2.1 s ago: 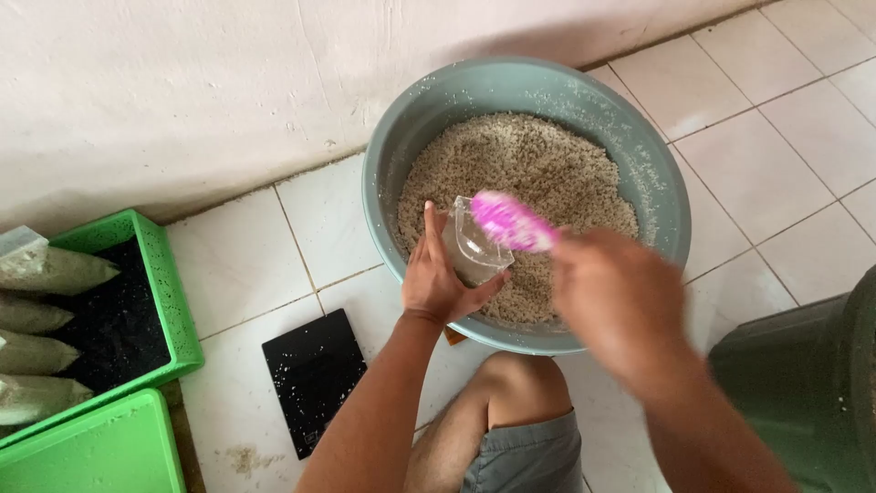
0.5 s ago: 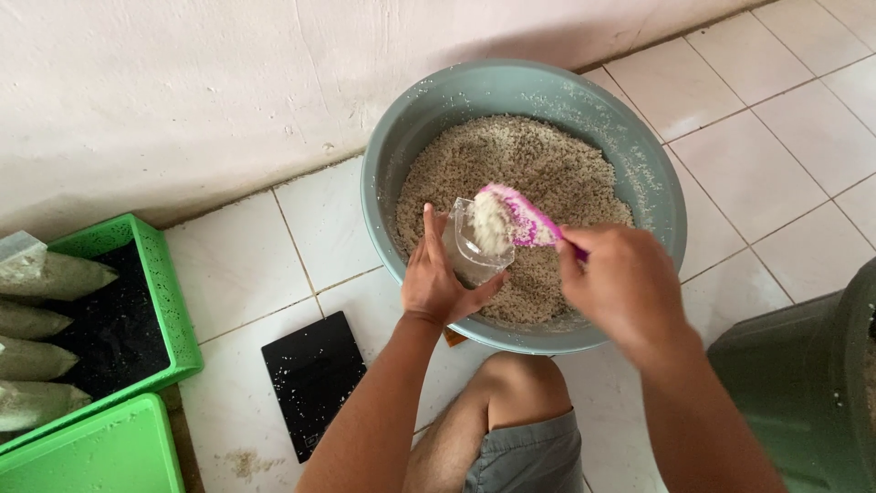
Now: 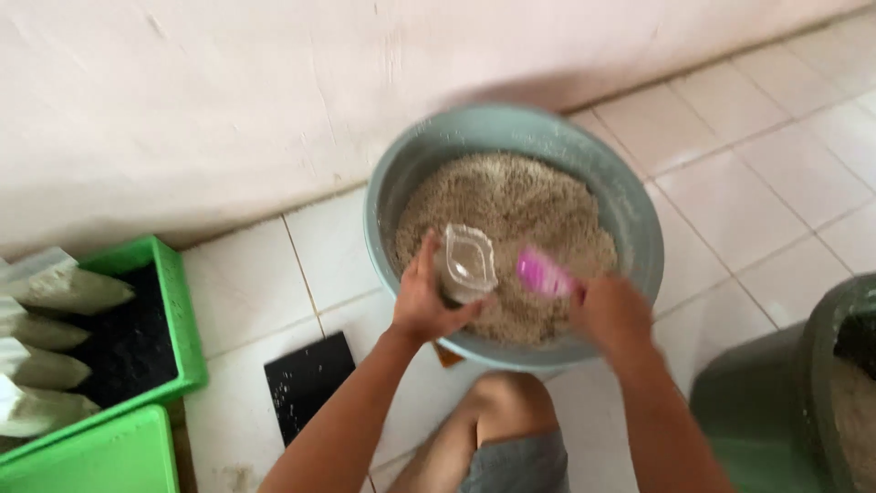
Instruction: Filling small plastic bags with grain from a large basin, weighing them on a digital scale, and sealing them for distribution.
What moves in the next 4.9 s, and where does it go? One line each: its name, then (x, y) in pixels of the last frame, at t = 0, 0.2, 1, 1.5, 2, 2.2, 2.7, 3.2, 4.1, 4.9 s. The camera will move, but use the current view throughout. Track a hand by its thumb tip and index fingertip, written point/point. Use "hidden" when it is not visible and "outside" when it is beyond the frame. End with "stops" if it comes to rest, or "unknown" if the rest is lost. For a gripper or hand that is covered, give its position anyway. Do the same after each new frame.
pink plastic scoop: (546, 275) (527, 306) (536, 324) (536, 324) (536, 324) (536, 324) (536, 324) (536, 324) (514, 289) (530, 288)
small clear zip bag of grain: (465, 266) (455, 270) (501, 266) (494, 281) (319, 422) (299, 433) (300, 422) (291, 421) stops
left hand: (485, 307)/(428, 231) (426, 270)/(431, 237) (460, 246)/(464, 239) (447, 253)/(453, 242) (289, 401)/(287, 393) (282, 424)/(281, 417) (290, 437)/(282, 415) (289, 439)/(279, 422) (259, 448)/(242, 430) (288, 481)/(261, 438)
right hand: (577, 291)/(586, 300) (554, 310)/(563, 298) (537, 255)/(525, 258) (535, 262)/(545, 257) (380, 371)/(383, 370) (349, 387)/(348, 391) (367, 407)/(355, 383) (389, 398)/(382, 384) (555, 294)/(554, 301) (556, 295)/(565, 310)

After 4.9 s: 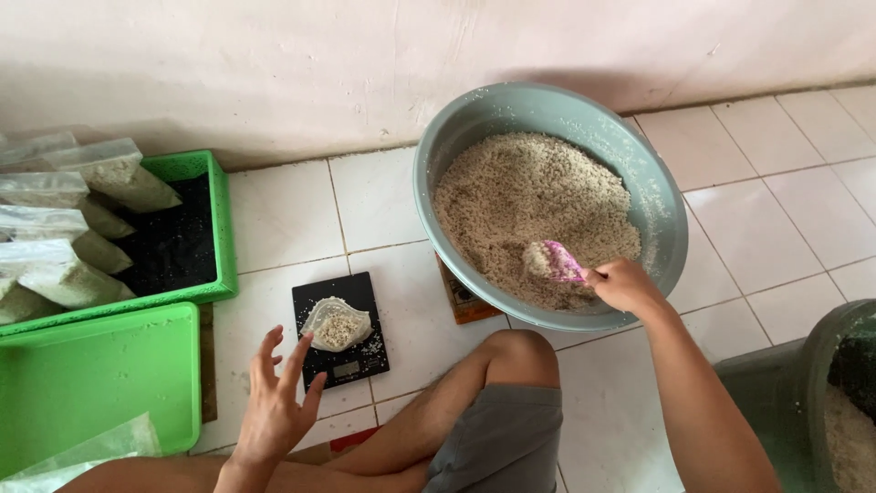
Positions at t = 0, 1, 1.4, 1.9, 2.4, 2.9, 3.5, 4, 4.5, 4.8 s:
pink plastic scoop: (561, 263) (361, 308) (354, 313) (363, 308) (518, 218) (547, 232) (547, 253) (549, 245) (425, 271) (357, 298)
right hand: (585, 272)/(589, 288) (398, 315)/(403, 320) (390, 308)/(393, 301) (404, 310)/(408, 302) (548, 256)/(545, 252) (575, 249)/(588, 255) (562, 266)/(572, 272) (581, 268)/(586, 269) (464, 290)/(465, 291) (400, 306)/(400, 305)

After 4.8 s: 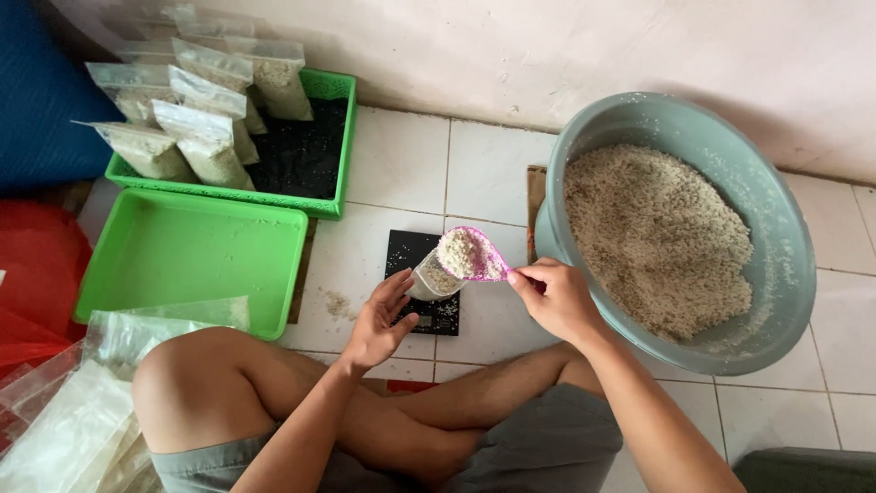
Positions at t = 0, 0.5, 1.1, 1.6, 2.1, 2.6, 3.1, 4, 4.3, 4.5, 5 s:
pink plastic scoop: (475, 257) (457, 269) (598, 222) (641, 247) (609, 267) (632, 243) (494, 250) (455, 264) (479, 254) (552, 233) (651, 242)
left hand: (418, 317)/(409, 272) (419, 313)/(409, 266) (415, 308)/(404, 269) (407, 298)/(403, 283) (412, 273)/(407, 268) (414, 273)/(411, 270) (413, 270)/(410, 268) (416, 267)/(411, 267) (415, 268)/(412, 266) (415, 269)/(413, 266) (414, 278)/(412, 267)
right hand: (514, 278)/(511, 277) (499, 278)/(494, 271) (626, 255)/(631, 251) (664, 278)/(668, 280) (628, 287)/(639, 309) (661, 273)/(662, 280) (532, 277)/(533, 274) (495, 271)/(490, 266) (522, 268)/(522, 261) (582, 262)/(584, 256) (678, 280)/(682, 277)

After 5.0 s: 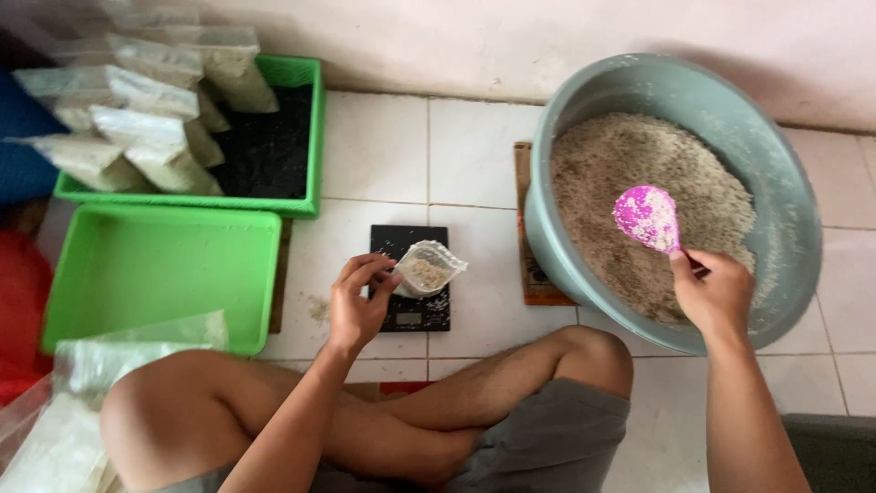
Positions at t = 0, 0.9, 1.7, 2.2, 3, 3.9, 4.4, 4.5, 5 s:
pink plastic scoop: (650, 222) (642, 252) (652, 263) (509, 246) (454, 256) (678, 222) (677, 236) stops
left hand: (398, 279)/(395, 268) (410, 287)/(390, 253) (414, 289)/(393, 255) (418, 298)/(391, 253) (411, 298)/(394, 254) (406, 282)/(401, 268) stops
right hand: (680, 261)/(684, 257) (658, 272)/(661, 277) (677, 283)/(680, 290) (546, 277)/(542, 272) (497, 271)/(495, 263) (699, 268)/(708, 258) (701, 278)/(708, 270) stops

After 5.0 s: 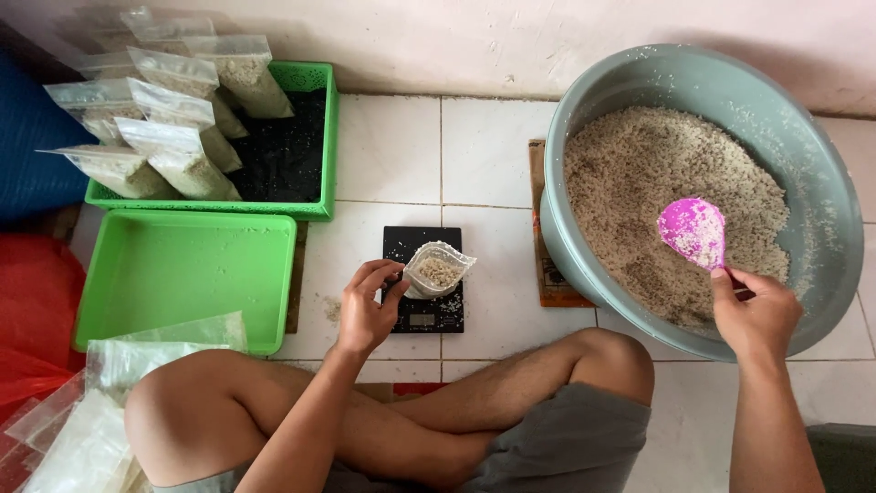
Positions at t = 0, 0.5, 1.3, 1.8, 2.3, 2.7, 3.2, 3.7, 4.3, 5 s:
pink plastic scoop: (695, 234) (700, 235) (637, 250) (649, 229) (496, 240) (453, 252) (524, 224) (682, 237) (630, 261) (663, 250)
left hand: (406, 285)/(403, 270) (367, 283)/(367, 249) (346, 271)/(338, 258) (385, 283)/(381, 272) (392, 281)/(390, 278) (392, 279)/(391, 277) (392, 278)/(391, 273) (398, 287)/(393, 270) (395, 293)/(388, 264) (393, 294)/(388, 269)
right hand: (722, 279)/(729, 271) (726, 270)/(734, 261) (662, 267)/(661, 276) (681, 261)/(687, 266) (534, 270)/(535, 266) (495, 262)/(492, 254) (560, 248)/(560, 243) (712, 270)/(719, 263) (658, 284)/(666, 301) (693, 280)/(701, 284)

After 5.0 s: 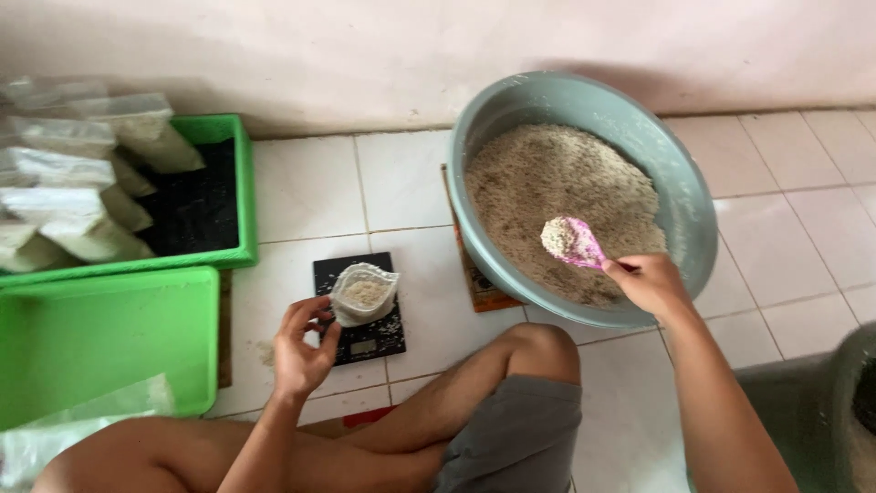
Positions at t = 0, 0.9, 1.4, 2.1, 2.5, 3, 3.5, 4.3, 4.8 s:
pink plastic scoop: (576, 244) (387, 276) (506, 209) (550, 217) (524, 226) (567, 216) (568, 236) (390, 267) (556, 209)
right hand: (604, 265)/(612, 268) (428, 280)/(424, 273) (537, 240)/(543, 235) (572, 233)/(573, 236) (546, 243)/(546, 246) (593, 245)/(600, 241) (596, 263)/(602, 264) (429, 273)/(427, 265) (587, 244)/(590, 232)

